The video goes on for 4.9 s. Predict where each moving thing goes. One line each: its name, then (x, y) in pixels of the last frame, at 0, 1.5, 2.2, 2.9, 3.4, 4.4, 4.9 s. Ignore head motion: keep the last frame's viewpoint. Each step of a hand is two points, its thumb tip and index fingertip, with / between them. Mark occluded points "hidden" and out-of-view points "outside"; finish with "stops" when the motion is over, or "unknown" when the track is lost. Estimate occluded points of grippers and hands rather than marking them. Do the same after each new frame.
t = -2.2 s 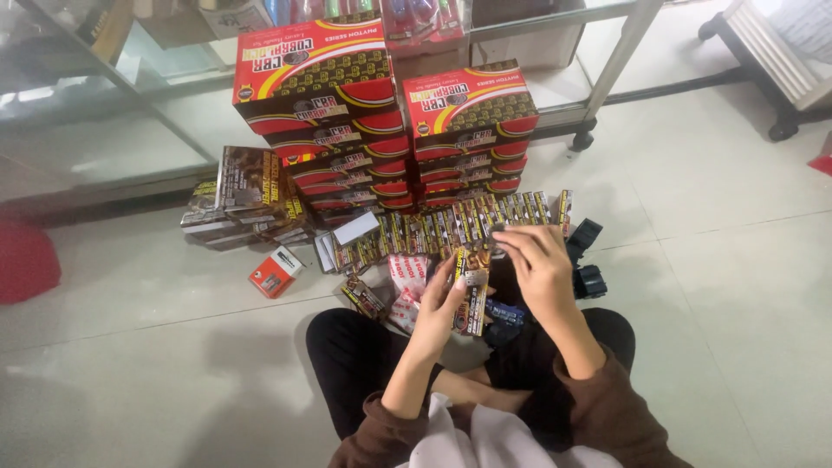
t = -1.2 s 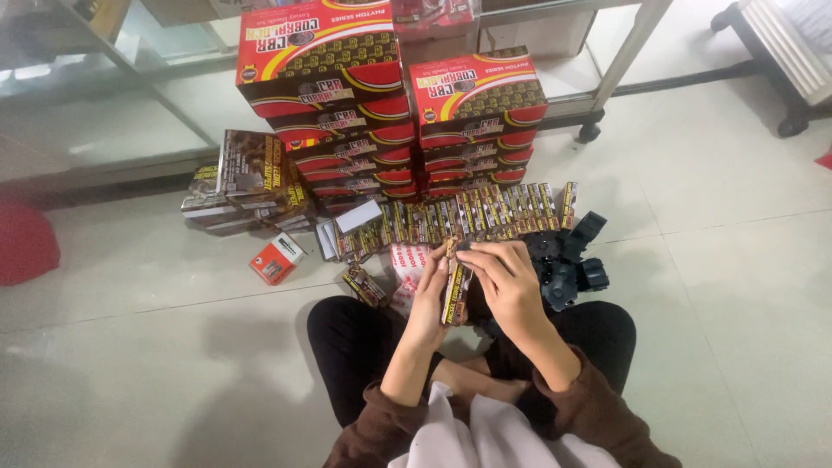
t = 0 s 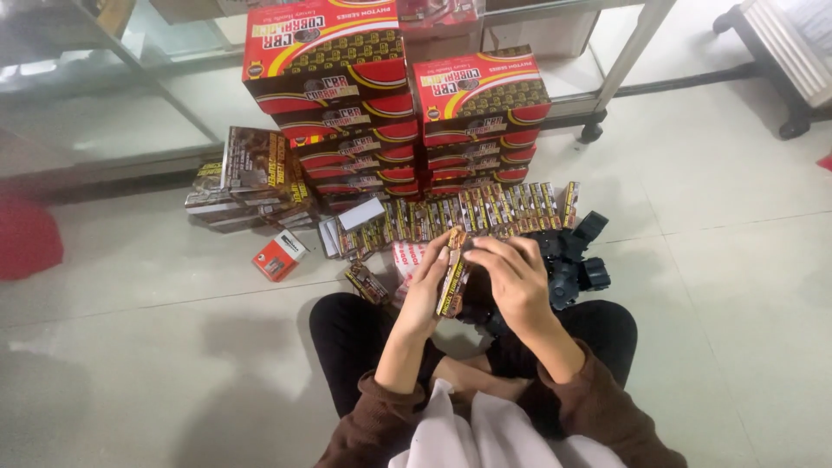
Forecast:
small brown and yellow box with white back: (452, 274) (455, 266) (466, 262) (449, 266) (447, 259) (465, 272) (464, 269)
dark wiping cloth: (480, 291) (476, 300) (483, 294) (488, 293) (463, 319) (498, 294) (472, 310)
left hand: (444, 251)/(453, 229) (464, 268)/(459, 247) (470, 269)/(462, 248) (440, 251)/(443, 223) (428, 243)/(440, 214) (431, 249)/(469, 226) (431, 246)/(467, 225)
right hand: (485, 251)/(467, 255) (480, 260)/(469, 258) (491, 253)/(485, 251) (496, 244)/(490, 239) (452, 292)/(445, 291) (486, 240)/(475, 241) (473, 275)/(460, 274)

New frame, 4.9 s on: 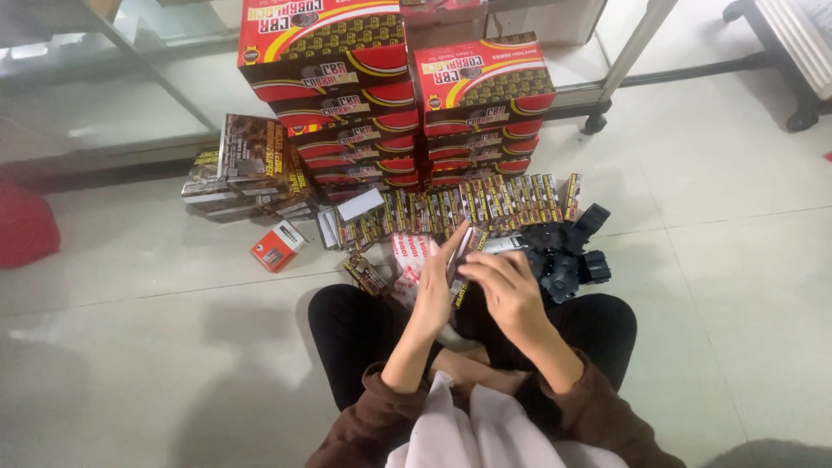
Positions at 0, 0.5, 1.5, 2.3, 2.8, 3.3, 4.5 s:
small brown and yellow box with white back: (465, 265) (452, 261) (445, 267) (454, 269) stops
dark wiping cloth: (473, 307) (452, 335) (480, 309) (471, 310) (475, 304) (475, 306) (456, 323)
left hand: (433, 243)/(470, 220) (420, 250)/(446, 225) (451, 251)/(434, 256) (436, 254)/(441, 240) (432, 247)/(439, 232) (439, 250)/(442, 237) (437, 255)/(449, 233)
right hand: (474, 272)/(461, 271) (449, 306)/(444, 298) (484, 279)/(475, 279) (463, 279)/(455, 282) (466, 281)/(470, 280) (471, 283)/(477, 279) (453, 307)/(449, 305)

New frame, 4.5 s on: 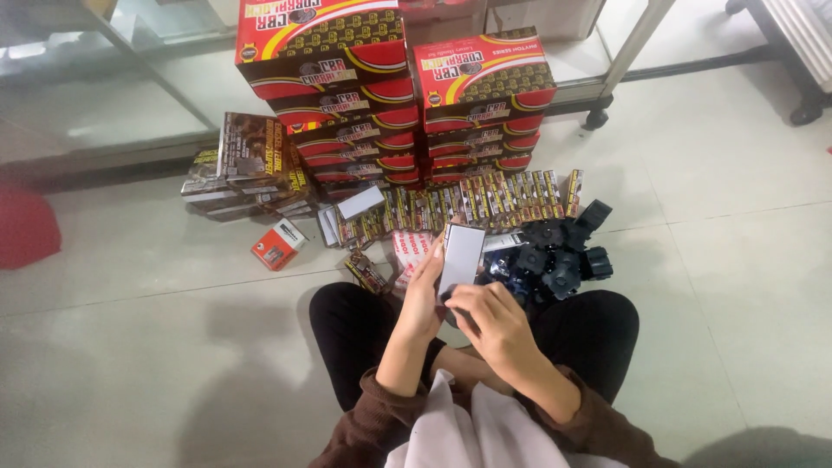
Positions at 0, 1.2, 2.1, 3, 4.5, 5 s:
small brown and yellow box with white back: (460, 264) (449, 263) (455, 277) (457, 262) (475, 284) (476, 297)
dark wiping cloth: (459, 320) (454, 299) (475, 296) (464, 307) (484, 339) (499, 322)
left hand: (440, 252)/(452, 230) (430, 249)/(434, 236) (445, 257)/(451, 238) (437, 246)/(451, 230) (445, 270)/(448, 256) (455, 280)/(461, 276)
right hand: (456, 304)/(452, 302) (448, 278)/(439, 262) (472, 246)/(460, 244) (466, 290)/(458, 282) (487, 314)/(477, 311) (493, 288)/(486, 285)

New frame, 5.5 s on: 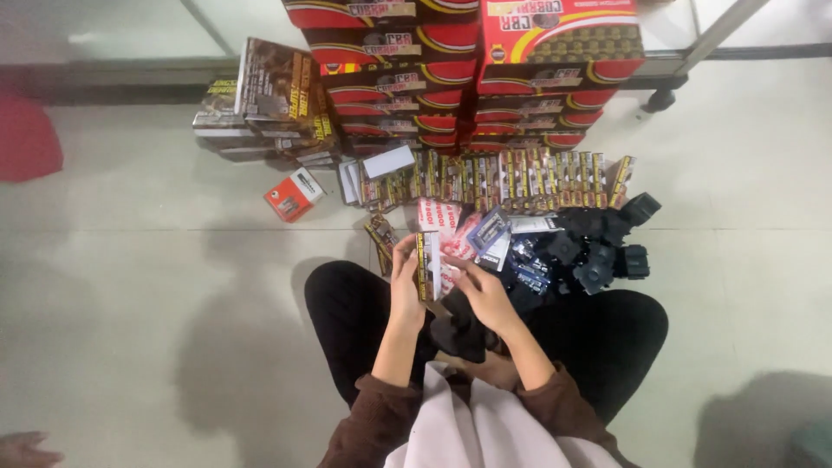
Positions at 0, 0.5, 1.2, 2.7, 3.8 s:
small brown and yellow box with white back: (430, 266) (390, 238) (375, 242) stops
dark wiping cloth: (459, 325) (420, 289) (404, 283) (472, 273) (551, 349)
small brown and yellow printed box: hidden hidden hidden (452, 178) (477, 289)
left hand: (416, 252)/(417, 236) (387, 241)/(369, 233) (350, 227)/(363, 232) (458, 189)/(443, 188) (442, 266)/(481, 267)
right hand: (450, 275)/(441, 260) (394, 247)/(402, 247) (369, 233)/(386, 245) (453, 202)/(457, 203) (586, 285)/(559, 300)

